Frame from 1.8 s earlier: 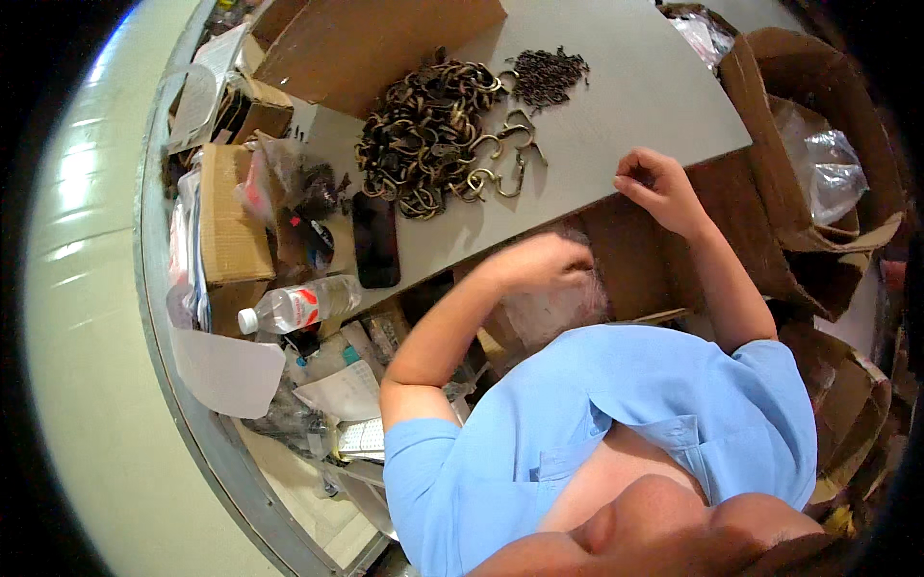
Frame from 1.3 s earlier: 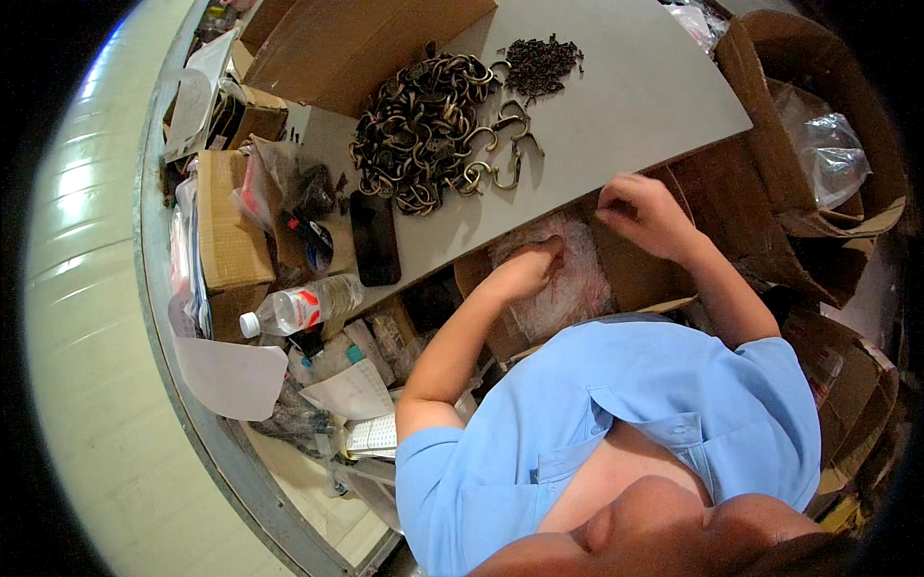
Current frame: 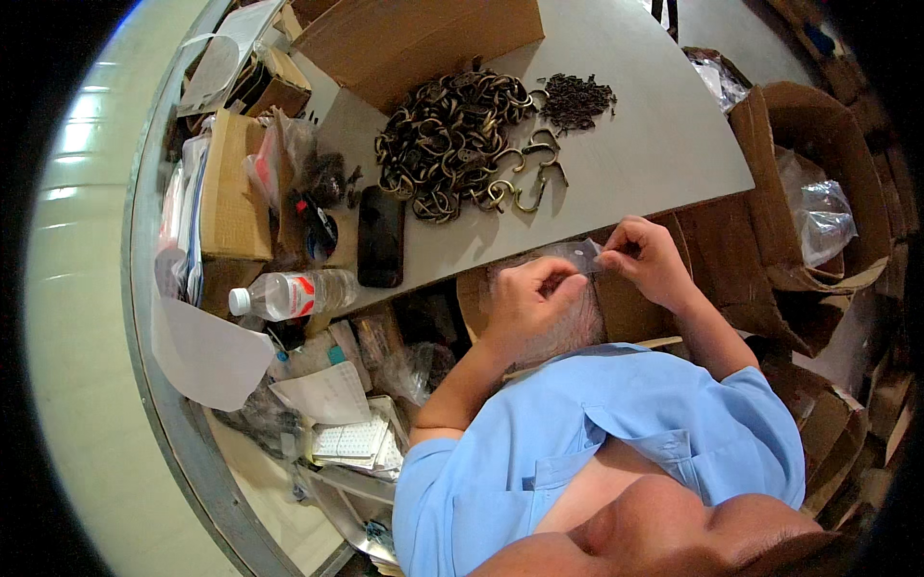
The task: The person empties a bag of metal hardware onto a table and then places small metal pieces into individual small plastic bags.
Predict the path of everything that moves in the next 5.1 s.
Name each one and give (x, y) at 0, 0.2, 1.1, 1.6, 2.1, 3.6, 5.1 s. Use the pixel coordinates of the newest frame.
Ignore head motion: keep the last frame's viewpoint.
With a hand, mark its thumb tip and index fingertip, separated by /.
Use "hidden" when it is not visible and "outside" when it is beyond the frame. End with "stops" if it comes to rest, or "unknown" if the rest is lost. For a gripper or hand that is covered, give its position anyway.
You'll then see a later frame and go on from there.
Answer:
small clear zip bag: (580, 258) (587, 247) (578, 263) (577, 268) (579, 258) (640, 245) (593, 260)
left hand: (572, 273)/(561, 265) (594, 267)/(593, 258) (571, 258)/(563, 266) (530, 226)/(535, 262) (602, 270)/(587, 242) (659, 267)/(652, 246) (615, 284)/(612, 258)
right hand: (602, 260)/(611, 253) (595, 268)/(603, 258) (603, 276)/(589, 262) (629, 296)/(611, 281) (617, 207)/(593, 195) (659, 197)/(643, 181) (560, 208)/(551, 204)

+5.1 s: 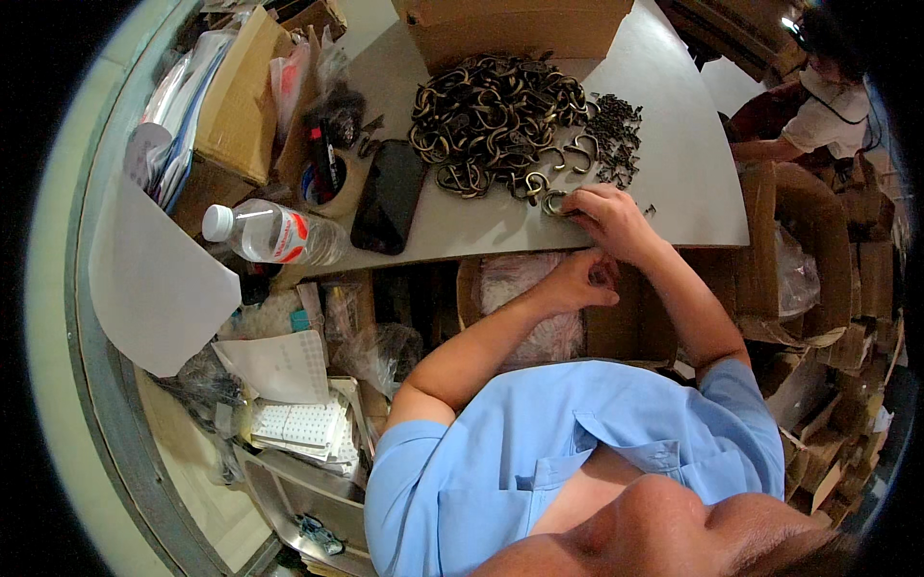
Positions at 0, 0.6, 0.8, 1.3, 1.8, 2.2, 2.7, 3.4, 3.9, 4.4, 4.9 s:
small clear zip bag: (599, 274) (608, 280) (604, 279) (621, 272) (610, 286) (555, 13) hidden hidden hidden hidden hidden
small clear zip bag: hidden hidden hidden hidden hidden hidden hidden (597, 286) (607, 273) (609, 269) (616, 273)
brass metal hook: (557, 206) (609, 278) hidden hidden hidden hidden hidden hidden hidden hidden hidden
left hand: (617, 301)/(616, 276) (621, 296)/(615, 258) (624, 306)/(622, 257) (620, 278)/(617, 253) (604, 272)/(601, 275) outside/(511, 1) (574, 318)/(576, 295) (594, 288)/(591, 288) (614, 279)/(611, 280) (617, 275)/(608, 275) (624, 282)/(613, 281)
right hand: (584, 217)/(578, 210) (623, 284)/(621, 273) (618, 287)/(615, 273) (622, 288)/(627, 274) (625, 287)/(628, 277) (660, 261)/(664, 262) (646, 274)/(650, 273) (608, 304)/(610, 286) (617, 295)/(623, 273) (621, 288)/(631, 269) (624, 285)/(638, 271)

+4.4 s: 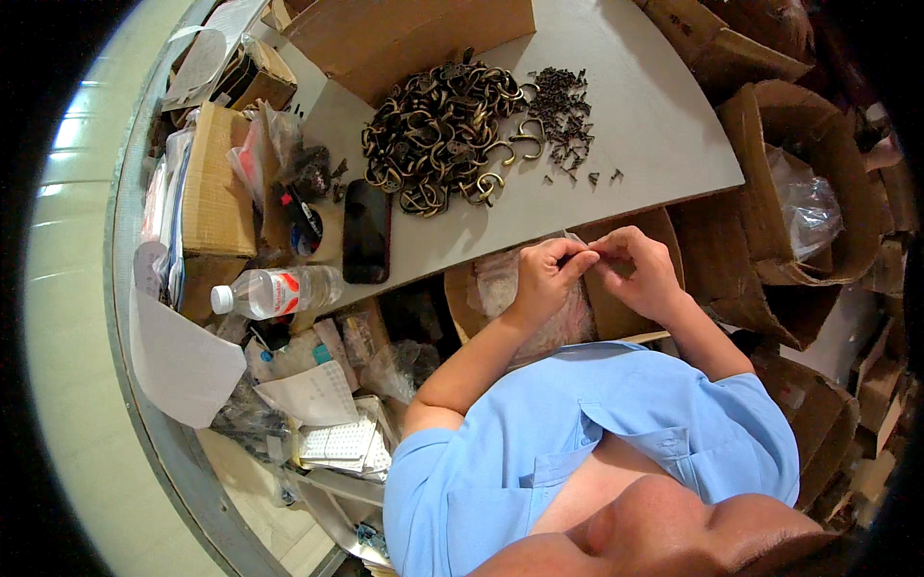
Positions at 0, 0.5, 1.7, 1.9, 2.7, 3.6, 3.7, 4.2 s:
small clear zip bag: (585, 250) (592, 252) (593, 249) (587, 243) (601, 265) (598, 260) (600, 259) (608, 243)
few small dark screws: hidden hidden hidden hidden (608, 176) (603, 175) (603, 177) (614, 220)
left hand: (594, 254)/(588, 255) (600, 260)/(592, 260) (594, 259)/(591, 261) (598, 258)/(595, 261) (592, 241)/(597, 253) (618, 280)/(608, 260) (620, 282)/(611, 263) (635, 264)/(628, 244)
right hand: (603, 266)/(606, 244) (605, 262)/(615, 244) (611, 256)/(621, 232) (605, 259)/(617, 238) (619, 295)/(608, 278) (615, 184)/(608, 166) (609, 181)/(602, 165) (620, 220)/(614, 211)

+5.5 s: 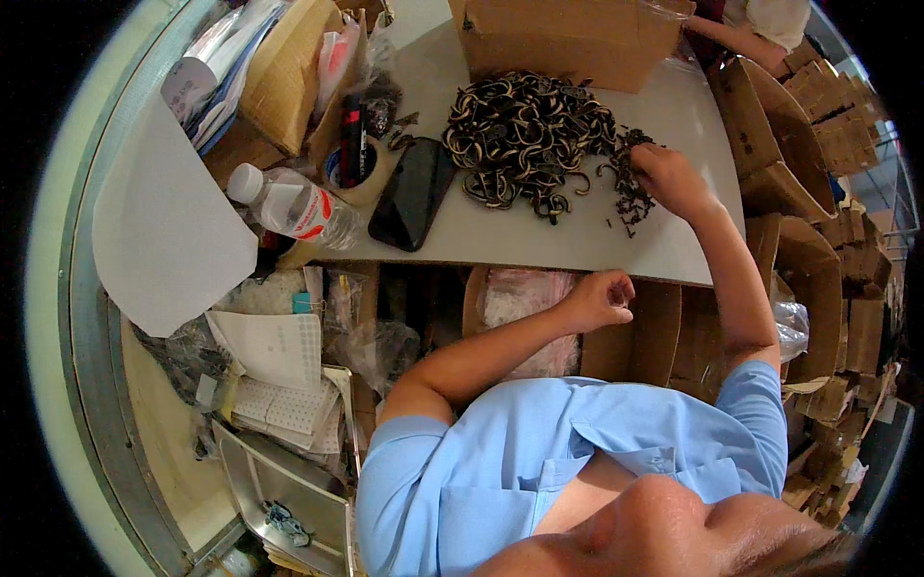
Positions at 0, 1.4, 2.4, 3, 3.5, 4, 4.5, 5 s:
small clear zip bag: hidden hidden hidden hidden hidden hidden (571, 329) (592, 305)
left hand: (630, 319)/(628, 299) (633, 300)/(627, 269) (624, 285)/(622, 287) outside (542, 323)/(559, 304) (536, 350)/(548, 339) (567, 325)/(561, 324) (578, 283)/(570, 281)
right hand: (641, 178)/(635, 161) (629, 267)/(631, 257) (636, 299)/(640, 289) (662, 277)/(665, 277) (657, 286)/(661, 283) (623, 304)/(628, 297) (588, 344)/(586, 320) (608, 315)/(605, 318)

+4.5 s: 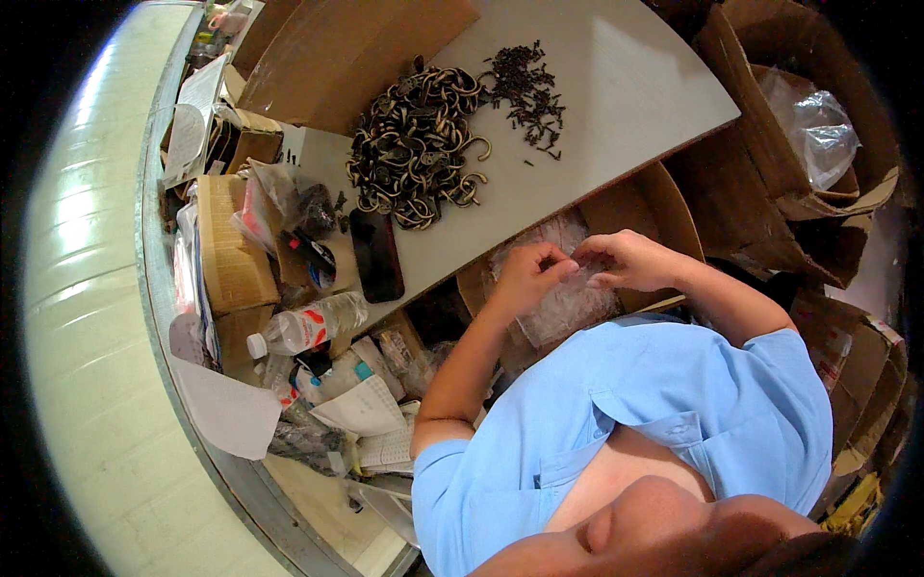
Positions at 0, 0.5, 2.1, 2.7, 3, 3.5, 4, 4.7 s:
small clear zip bag: (575, 274) (566, 248) (580, 246) (566, 253) (578, 239) (599, 233) (600, 224) (602, 219)
left hand: (570, 272)/(566, 273) (536, 239)/(530, 240) (568, 235)/(572, 242) (542, 221)/(542, 227) (601, 252)/(579, 222) (622, 248)/(609, 233) (622, 239)/(612, 225) (625, 239)/(615, 222)
right hand: (595, 281)/(583, 258) (589, 247)/(593, 249) (606, 265)/(591, 254) (629, 277)/(601, 265) (604, 234)/(580, 233) (565, 154)/(565, 136) (570, 158)/(567, 144) (512, 148)/(506, 140)

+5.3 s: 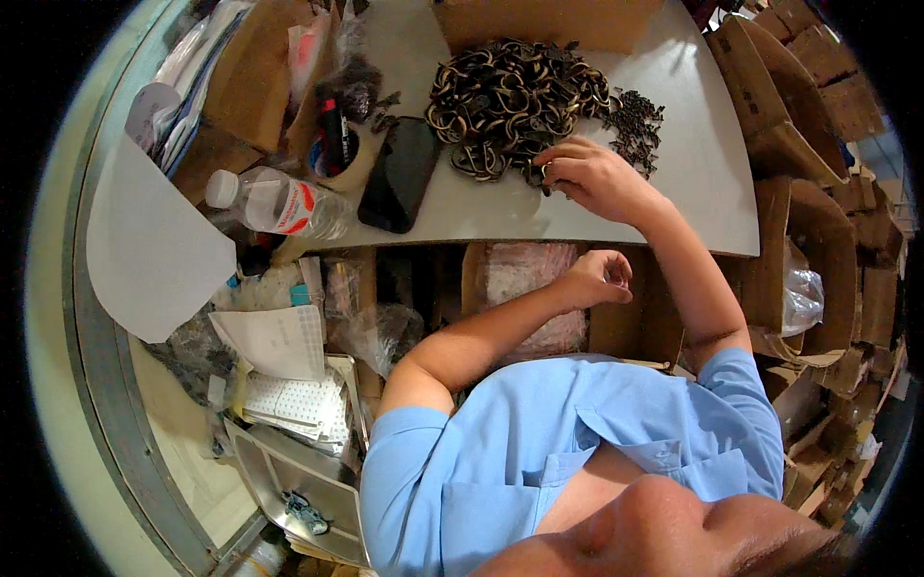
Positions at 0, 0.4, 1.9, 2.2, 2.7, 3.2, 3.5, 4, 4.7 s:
small clear zip bag: (615, 271) (613, 268) (609, 273) (611, 272) (628, 279) (626, 205) hidden hidden hidden
brass metal hook: (539, 175) (565, 204) (555, 218) stops
brass metal hook: hidden (560, 184) (577, 205) stops
left hand: (632, 298)/(626, 280) (629, 294)/(625, 277) (615, 290)/(624, 252) (619, 296)/(632, 254) (623, 270)/(620, 266) (612, 165)/(602, 172) outside (537, 304)/(544, 292) (559, 293)/(552, 287)
right hand: (563, 184)/(557, 174) (580, 198)/(583, 188) (619, 283)/(611, 257) (628, 291)/(622, 270) (635, 285)/(643, 272) (670, 258)/(674, 262) (665, 264)/(668, 268) (646, 273)/(647, 270) (602, 297)/(599, 285)

